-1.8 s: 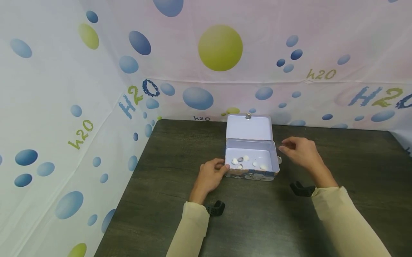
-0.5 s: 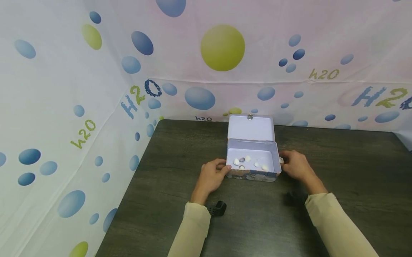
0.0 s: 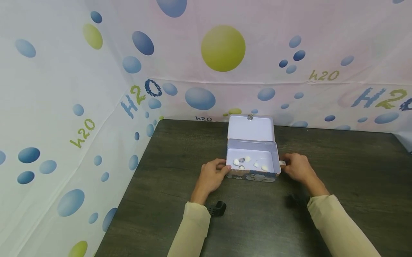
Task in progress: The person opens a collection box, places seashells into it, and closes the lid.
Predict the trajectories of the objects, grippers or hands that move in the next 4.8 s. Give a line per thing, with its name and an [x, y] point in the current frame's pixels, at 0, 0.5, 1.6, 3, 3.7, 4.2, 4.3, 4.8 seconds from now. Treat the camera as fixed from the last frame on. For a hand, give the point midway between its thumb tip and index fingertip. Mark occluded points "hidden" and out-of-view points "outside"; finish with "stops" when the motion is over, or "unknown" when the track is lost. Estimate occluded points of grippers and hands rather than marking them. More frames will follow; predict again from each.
white oblong seashell: [282, 163] [283, 165] [288, 152] [258, 153] [250, 162] stops
right hand: [280, 164] [282, 167] [288, 153] [256, 155] [251, 156] [261, 151] [264, 149] [270, 139]

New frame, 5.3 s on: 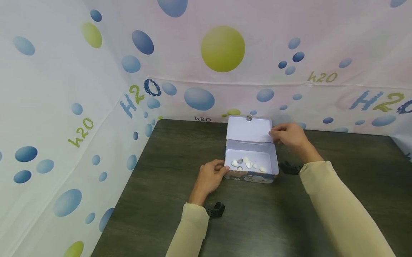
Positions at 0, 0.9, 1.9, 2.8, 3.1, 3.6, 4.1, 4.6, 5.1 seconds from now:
left hand: [227, 164] [226, 164] [227, 165] [221, 154] [219, 145] [222, 134] [229, 124] [233, 121] [233, 126]
right hand: [270, 132] [274, 135] [272, 131] [275, 129] [275, 130] [276, 131] [277, 133] [276, 136] [277, 140]

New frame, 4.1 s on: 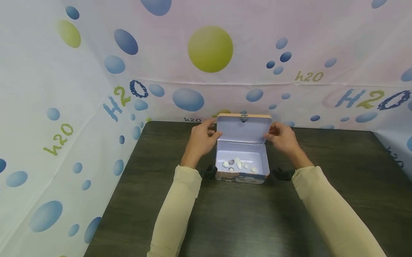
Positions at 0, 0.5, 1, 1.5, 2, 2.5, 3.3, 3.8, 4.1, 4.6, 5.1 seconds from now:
tin box with hinged bear-print lid: [243, 148] [243, 151] [243, 154] [243, 155] [244, 157] [243, 158] stops
left hand: [219, 125] [222, 122] [223, 127] [223, 131] [223, 135] [223, 140] [222, 150] [222, 156] [221, 159] [221, 162] [219, 162]
right hand: [266, 133] [266, 136] [267, 139] [269, 142] [265, 152] [250, 154] [244, 161] [245, 167] [245, 171] [245, 177] [243, 180]

